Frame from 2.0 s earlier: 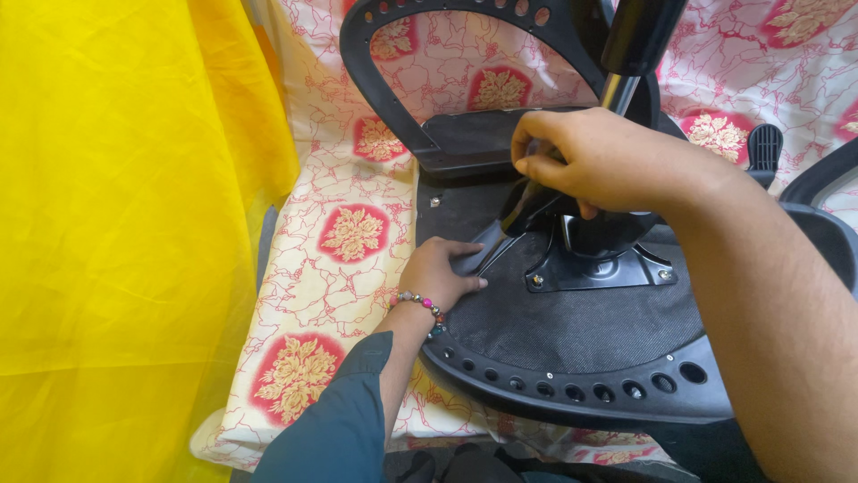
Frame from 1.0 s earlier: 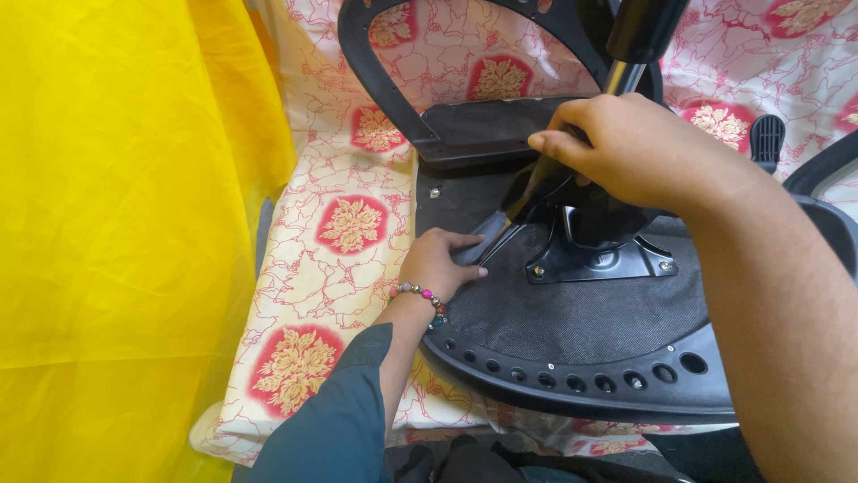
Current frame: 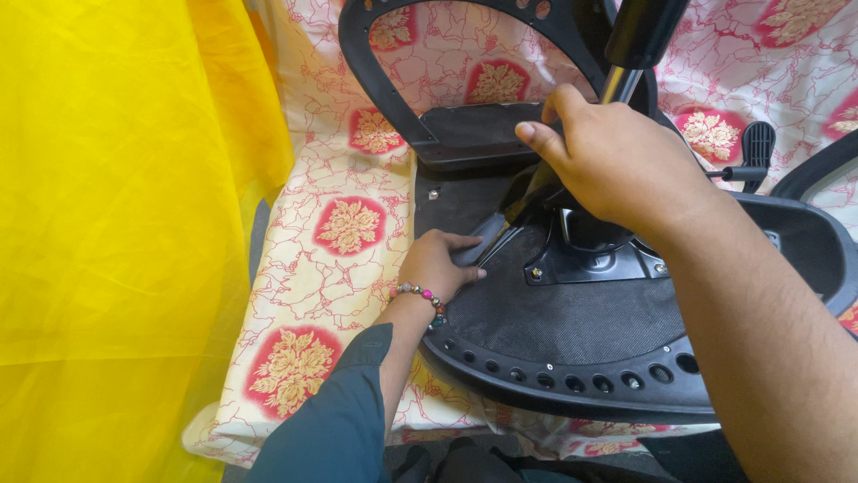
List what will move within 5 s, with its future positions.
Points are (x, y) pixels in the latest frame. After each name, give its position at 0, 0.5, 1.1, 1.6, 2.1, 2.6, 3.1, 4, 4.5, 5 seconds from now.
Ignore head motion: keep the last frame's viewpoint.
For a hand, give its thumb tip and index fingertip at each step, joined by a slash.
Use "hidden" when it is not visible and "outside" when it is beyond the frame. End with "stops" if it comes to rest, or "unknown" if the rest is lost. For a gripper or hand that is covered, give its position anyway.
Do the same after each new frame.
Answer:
black-handled screwdriver: (536, 188) (494, 186) (510, 185) (505, 212) (507, 203) (500, 190) (526, 201) (534, 202) (526, 204) (528, 190)
right hand: (534, 136)/(562, 120) (485, 193)/(478, 144) (488, 152)/(519, 144) (498, 192)/(490, 186) (496, 181)/(480, 124) (479, 179)/(504, 137) (553, 193)/(539, 192) (536, 188)/(539, 124) (538, 216)/(527, 186) (541, 141)/(559, 120)

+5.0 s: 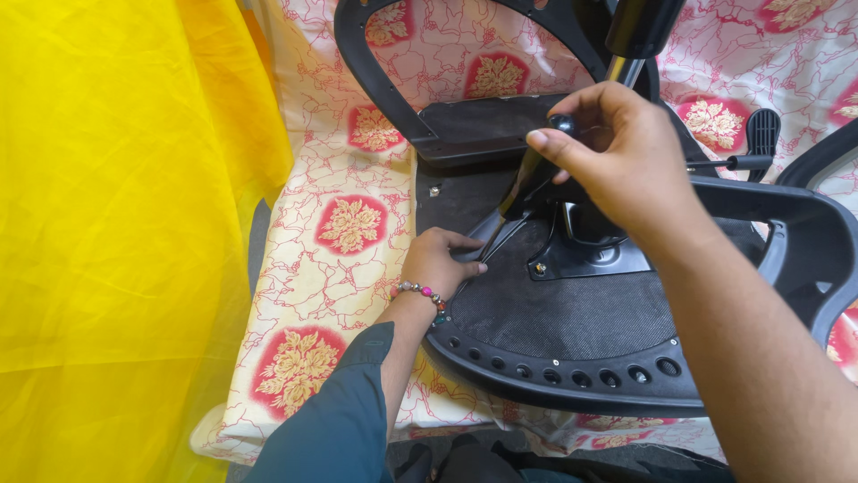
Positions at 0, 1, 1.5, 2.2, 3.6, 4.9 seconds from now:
black-handled screwdriver: (527, 185) (529, 189) (550, 194) (548, 183) (548, 183) (535, 197)
right hand: (539, 135)/(557, 113) (566, 140)/(542, 128) (610, 129)/(577, 134) (602, 125)/(570, 128) (597, 102)/(563, 128) (539, 139)/(548, 103)

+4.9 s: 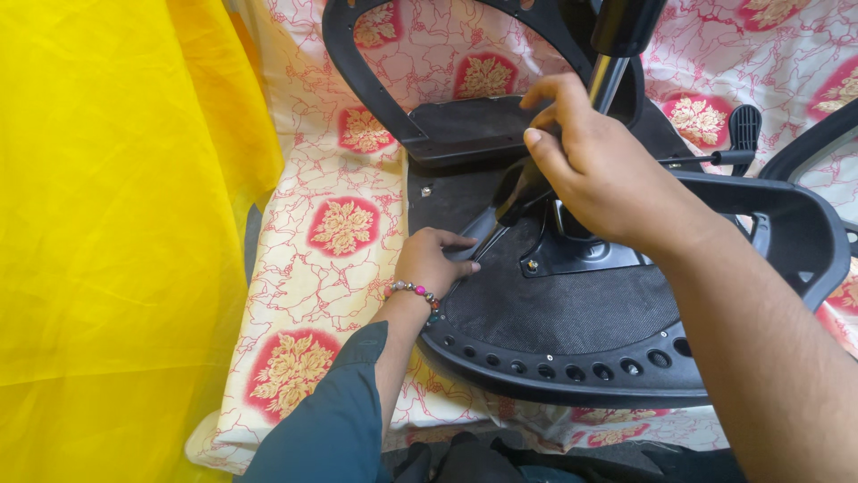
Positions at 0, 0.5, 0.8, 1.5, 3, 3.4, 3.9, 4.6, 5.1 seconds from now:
black-handled screwdriver: (526, 192) (530, 200) (530, 194) (541, 210) (551, 219) (548, 224) (542, 231) (534, 261) (518, 185)
right hand: (528, 133)/(537, 98) (541, 178)/(527, 117) (546, 192)/(509, 149) (535, 184)/(557, 167) (561, 209)/(571, 190) (558, 211)/(571, 194) (543, 225)/(558, 205) (523, 265)/(546, 238) (502, 156)/(546, 153)

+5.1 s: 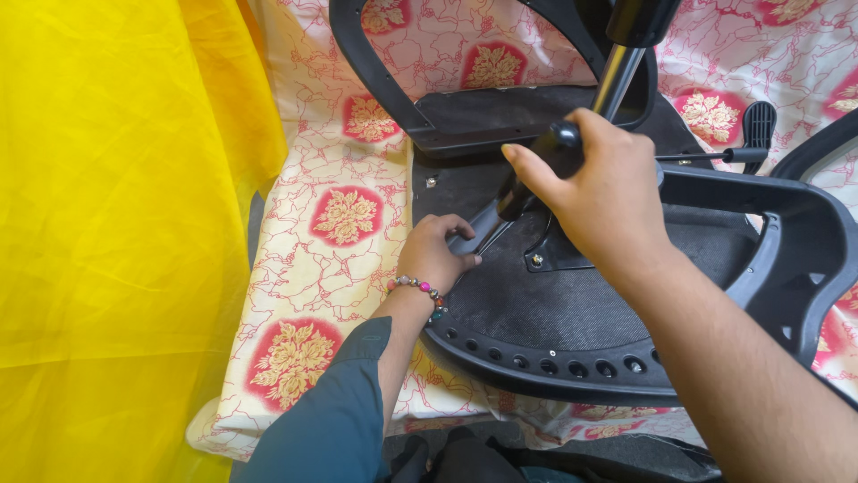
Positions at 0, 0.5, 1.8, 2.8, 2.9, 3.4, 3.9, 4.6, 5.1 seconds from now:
black-handled screwdriver: (526, 181) (518, 165) (514, 165) (513, 160) (518, 163) (527, 170) (537, 172) (554, 169) (588, 169)
black plastic chair backrest frame with holes and socket: (591, 376) (591, 376) (591, 376) (591, 376) (591, 376) (591, 376) (591, 376) (615, 376) (617, 377)
left hand: (478, 263)/(470, 236) (509, 221)/(497, 181) (509, 208)/(514, 176) (512, 211)/(498, 179) (517, 214)/(502, 186) (502, 223)/(492, 194) (477, 242)/(504, 267) (432, 244)/(481, 249) (458, 235)/(487, 244)
right hand: (510, 151)/(555, 149) (491, 137)/(538, 135) (515, 171)/(515, 136) (530, 142)/(512, 111) (524, 144)/(523, 118) (582, 120)/(515, 133) (524, 169)/(533, 132) (548, 179)/(569, 128) (589, 154)/(621, 113)

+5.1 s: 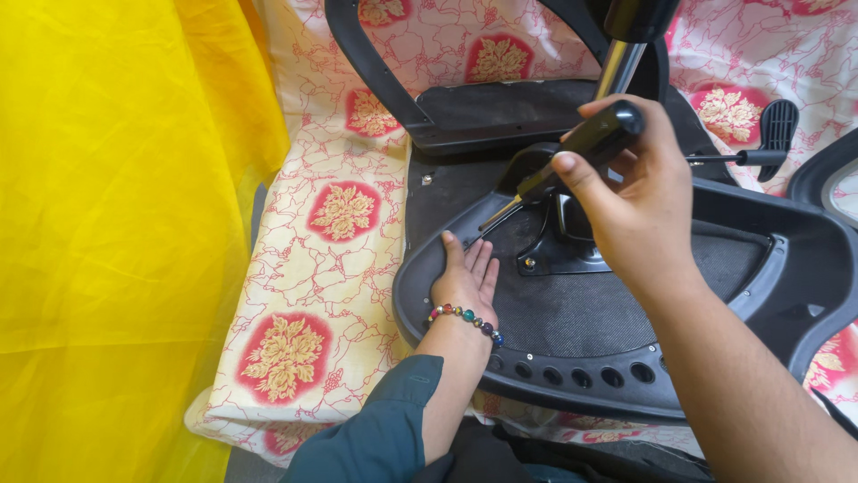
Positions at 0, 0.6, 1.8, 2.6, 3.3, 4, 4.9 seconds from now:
black-handled screwdriver: (558, 172) (741, 159) outside (765, 169) (657, 234) (525, 225) (477, 157)
black plastic chair backrest frame with holes and socket: (597, 384) (591, 379) (591, 379) (589, 379) (591, 363) (540, 361) (565, 367)
small screw: (480, 229) (554, 194) (672, 152) hidden hidden hidden hidden
left hand: (440, 233)/(473, 243) (538, 201)/(540, 203) (617, 168)/(622, 150) (435, 262)/(401, 261) (419, 199)/(414, 211) (392, 221)/(395, 215) (387, 220)/(389, 229)
right hand: (558, 157)/(593, 114) (799, 125)/(823, 115) outside outside (708, 214)/(736, 209) (531, 224)/(575, 199) (476, 138)/(513, 87)

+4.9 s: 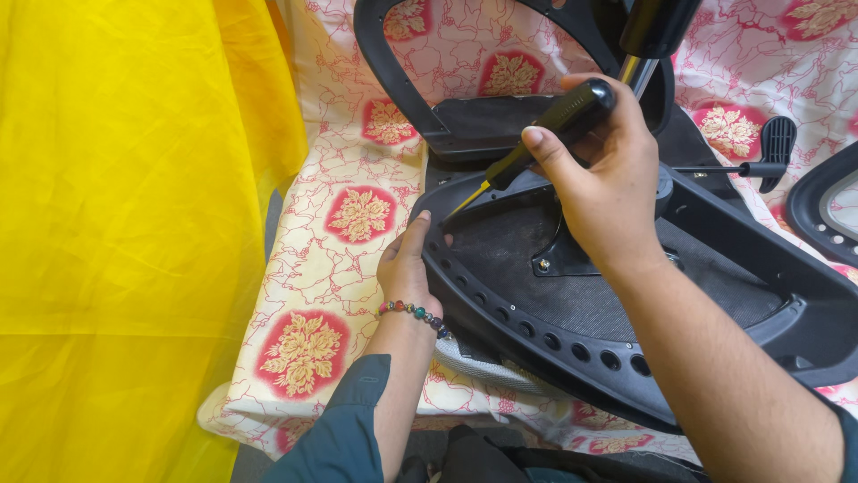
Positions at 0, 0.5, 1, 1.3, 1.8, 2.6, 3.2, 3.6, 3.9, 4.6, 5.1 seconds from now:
black-handled screwdriver: (528, 150) (499, 123) (490, 135) (493, 138) (492, 138) (487, 136) (472, 140) (488, 140) (483, 135) stops
right hand: (530, 132)/(567, 85) (486, 89)/(556, 14) (486, 94)/(520, 63) (503, 101)/(529, 71) (504, 87)/(512, 74) (499, 103)/(493, 70) (505, 75)/(492, 69) (573, 38)/(499, 83) (537, 52)/(504, 67) (510, 60)/(491, 72) (545, 54)/(481, 87)

